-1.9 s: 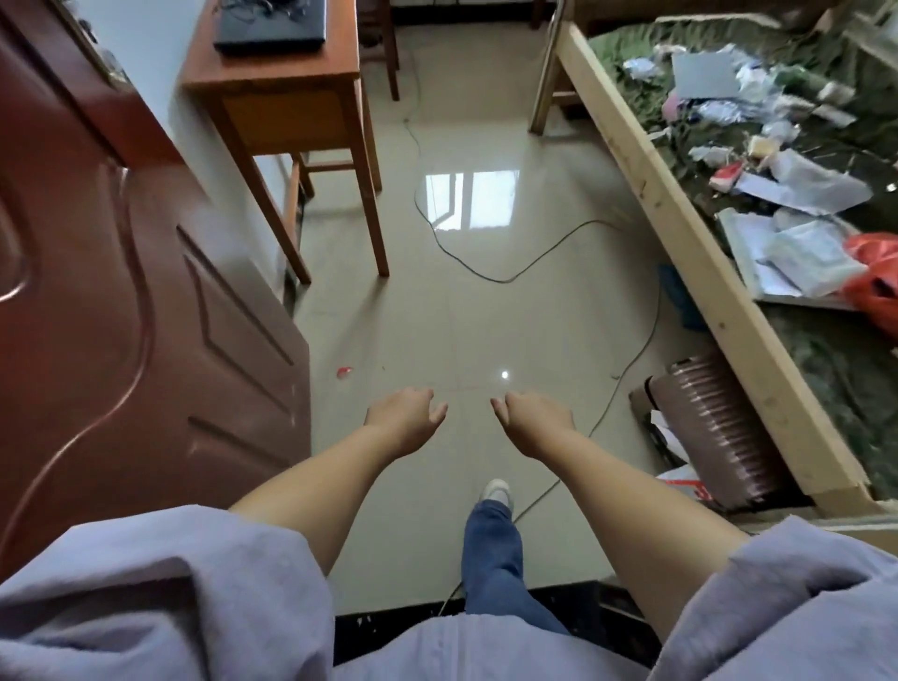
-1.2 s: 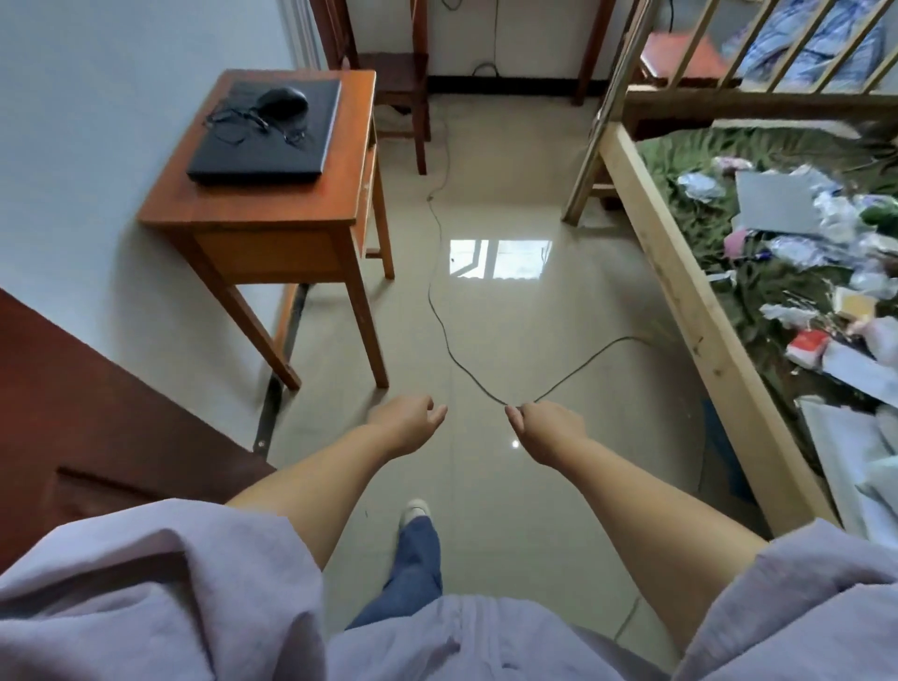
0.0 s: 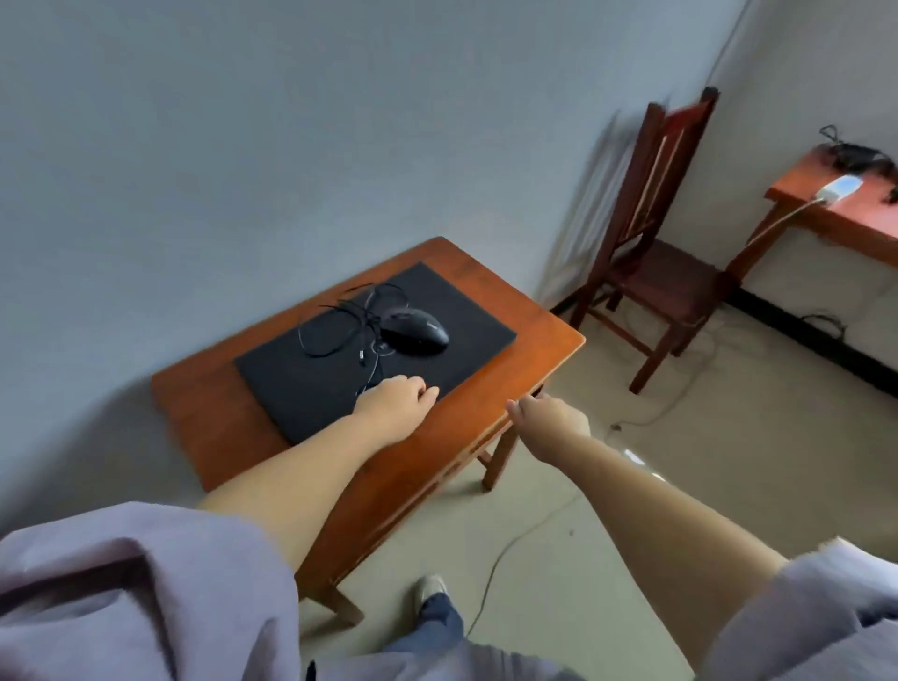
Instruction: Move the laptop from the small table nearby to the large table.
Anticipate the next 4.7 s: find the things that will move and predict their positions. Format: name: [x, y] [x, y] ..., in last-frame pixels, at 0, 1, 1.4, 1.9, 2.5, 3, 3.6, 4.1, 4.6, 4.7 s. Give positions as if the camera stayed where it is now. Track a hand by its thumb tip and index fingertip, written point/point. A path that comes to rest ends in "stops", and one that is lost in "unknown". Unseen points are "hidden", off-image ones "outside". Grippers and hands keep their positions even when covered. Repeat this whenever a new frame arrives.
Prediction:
black Dell laptop: [373, 351] [389, 368] [388, 357] [462, 337] [733, 412] [862, 399] outside outside outside outside
black wired mouse: [414, 331] [414, 331] [416, 321] [500, 319] [787, 424] outside outside outside outside outside
left hand: [432, 386]/[417, 406] [288, 390]/[251, 420] [277, 364]/[245, 416] [367, 292]/[332, 328] [665, 323]/[623, 339] [789, 319]/[747, 330] outside/[894, 256] outside outside outside
right hand: [512, 400]/[522, 416] [446, 291]/[459, 295] [446, 278]/[465, 292] [560, 288]/[572, 310] outside outside outside outside outside outside

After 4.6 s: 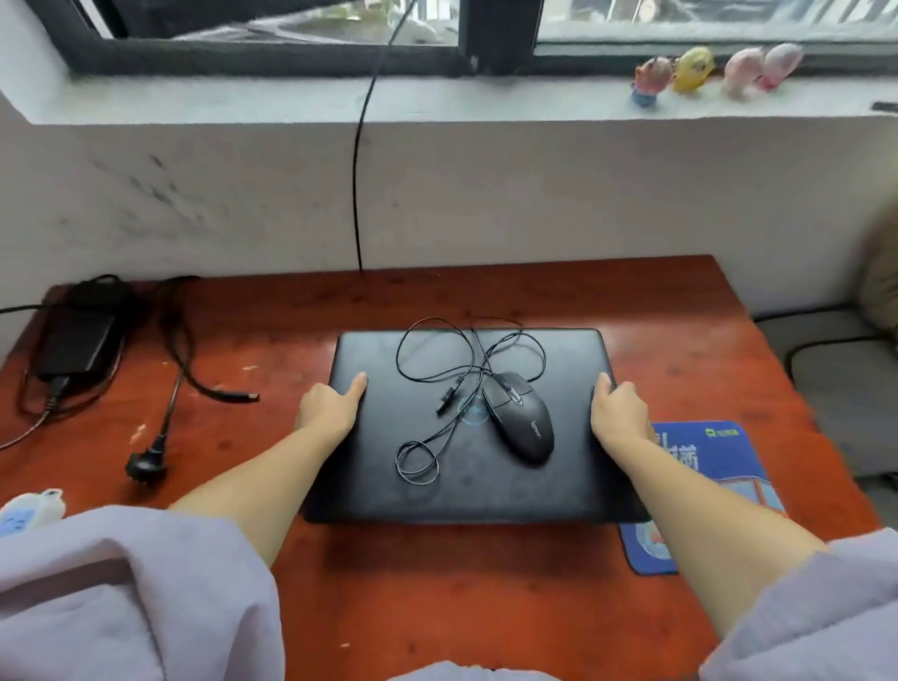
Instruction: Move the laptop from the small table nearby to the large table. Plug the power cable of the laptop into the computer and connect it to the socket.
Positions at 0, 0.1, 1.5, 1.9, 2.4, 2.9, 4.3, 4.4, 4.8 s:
black Dell laptop: [474, 424] [475, 405] [460, 396] [460, 396] [449, 385] [430, 376] [398, 366] [393, 366] [240, 489]
black wired mouse: [519, 416] [518, 397] [496, 387] stops
black power adapter with cable: [87, 340] [87, 340] [87, 340] [87, 333] [85, 331] [80, 326] [82, 328] [82, 328] [57, 330]
left hand: [362, 372]/[331, 405] [367, 357]/[334, 389] [285, 396]/[275, 390] [237, 397]/[249, 387] [286, 342]/[292, 334] [308, 330]/[313, 327] [325, 337]/[322, 330] [325, 337]/[322, 329] [271, 362]/[273, 353]
right hand: [605, 376]/[618, 399] [599, 357]/[612, 380] [423, 321]/[430, 309] [342, 324]/[351, 324] [329, 311]/[359, 334] [341, 292]/[362, 317] [349, 309]/[368, 328] [355, 311]/[364, 319] [314, 333]/[311, 330]

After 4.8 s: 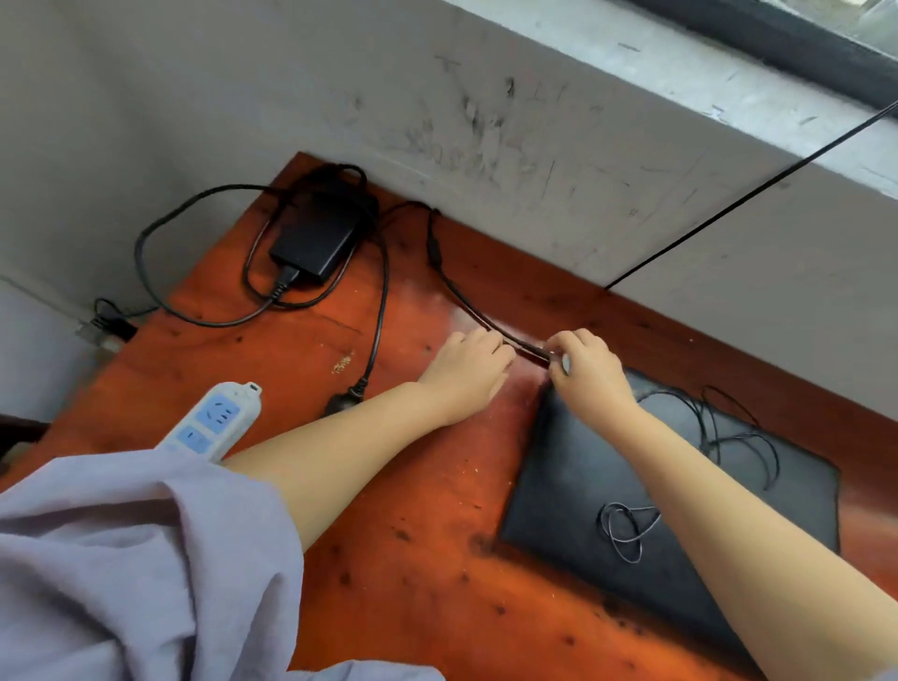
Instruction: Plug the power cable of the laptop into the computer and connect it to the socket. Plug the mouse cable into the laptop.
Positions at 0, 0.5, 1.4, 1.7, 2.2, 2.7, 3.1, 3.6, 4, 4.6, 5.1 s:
black wired mouse: [738, 535] [738, 535] [738, 535] [738, 535] [738, 535] [738, 535] [738, 535] [738, 535] [744, 523] [831, 554] outside
black power adapter with cable: [326, 233] [300, 241] [236, 270] [237, 277] [226, 282] [231, 281] [236, 278] [838, 385] stops
left hand: [506, 370]/[505, 355] [246, 422]/[228, 390] [238, 440]/[193, 408] [234, 439]/[193, 408] [234, 436]/[194, 407] [234, 436]/[197, 408] [237, 438]/[198, 405] [386, 450]/[389, 419] [633, 512]/[630, 473] [739, 507]/[726, 501] outside
right hand: [557, 358]/[550, 347] [317, 394]/[345, 399] [213, 406]/[191, 385] [208, 404]/[196, 382] [211, 406]/[205, 389] [217, 403]/[221, 389] [222, 405]/[221, 388] [450, 421]/[445, 390] [745, 552]/[727, 527] [811, 562]/[870, 539] outside

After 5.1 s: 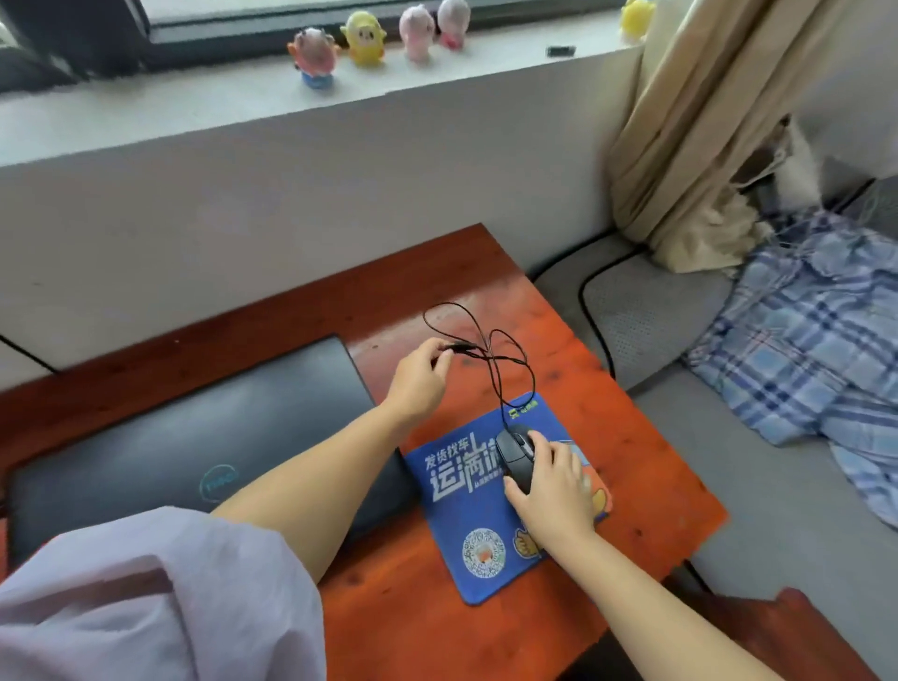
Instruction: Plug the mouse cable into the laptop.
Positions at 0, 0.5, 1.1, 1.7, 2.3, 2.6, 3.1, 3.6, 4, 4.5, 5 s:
black Dell laptop: [217, 470] [217, 470] [217, 470] [248, 496] [241, 484] [246, 485] [245, 485] [243, 486] [244, 482] [240, 501] [260, 491]
black wired mouse: [519, 458] [531, 475] stops
left hand: [446, 352]/[452, 356] [419, 296]/[434, 287] [338, 334]/[319, 347] [340, 325]/[317, 340] [310, 299]/[289, 317] [314, 303]/[295, 318] [316, 300]/[294, 318] [312, 300]/[291, 319] [319, 309]/[300, 325] [343, 335]/[334, 348] [303, 348]/[292, 344]
right hand: [504, 474]/[532, 433] [462, 299]/[454, 304] [371, 317]/[367, 325] [384, 308]/[378, 319] [335, 326]/[341, 347] [333, 327]/[351, 344] [335, 326]/[337, 343] [343, 333]/[340, 327] [344, 346]/[341, 336] [359, 367]/[357, 358] [369, 352]/[363, 331]

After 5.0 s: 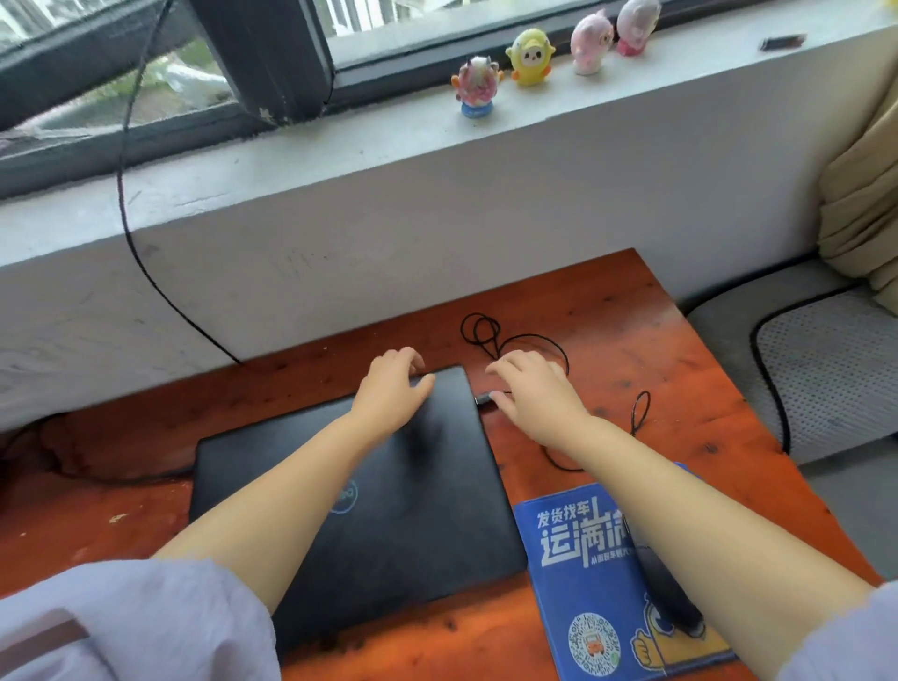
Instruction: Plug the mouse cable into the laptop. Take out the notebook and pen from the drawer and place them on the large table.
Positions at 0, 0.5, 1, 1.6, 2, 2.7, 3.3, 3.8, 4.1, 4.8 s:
left hand: [429, 375]/[420, 368] [458, 560]/[459, 530] outside outside outside outside outside outside outside outside
right hand: [492, 389]/[488, 365] [513, 565]/[521, 517] outside outside outside outside outside outside outside outside

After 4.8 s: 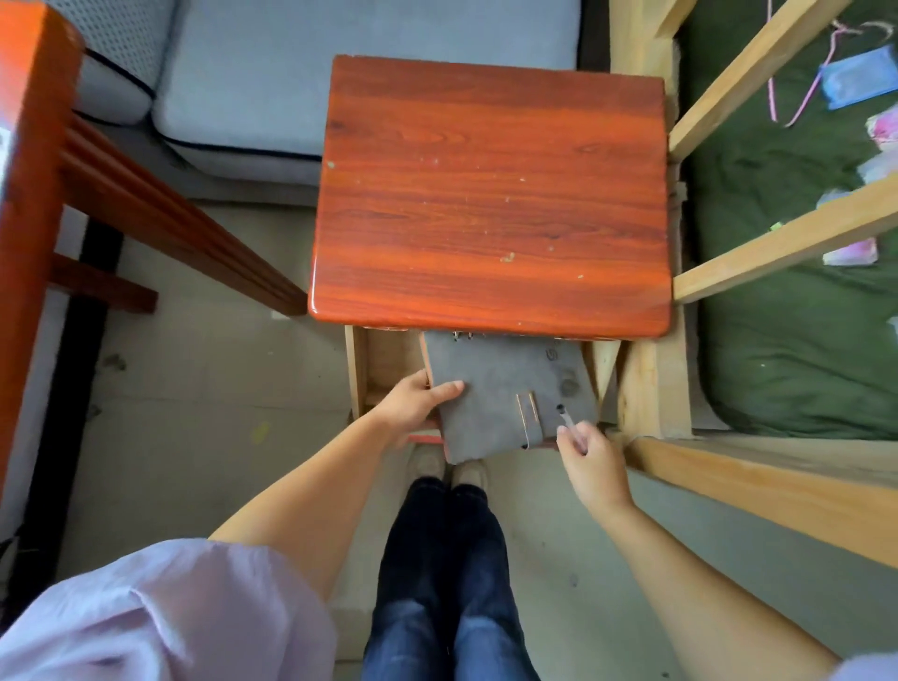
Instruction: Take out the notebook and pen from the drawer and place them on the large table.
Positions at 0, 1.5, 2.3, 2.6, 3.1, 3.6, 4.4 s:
wooden drawer with red front: [484, 393] [484, 334] [561, 389] [561, 389] hidden hidden hidden
gray ring-bound notebook: [508, 393] [482, 386] [406, 404] outside hidden hidden outside
black and silver pen: [571, 427] [578, 360] [587, 208] [172, 74] hidden hidden outside
left hand: [464, 387]/[464, 382] [462, 387]/[483, 372] [363, 380]/[347, 385] outside unknown
right hand: [562, 433]/[581, 453] [562, 355]/[546, 341] [555, 187]/[515, 174] outside/[127, 69] unknown

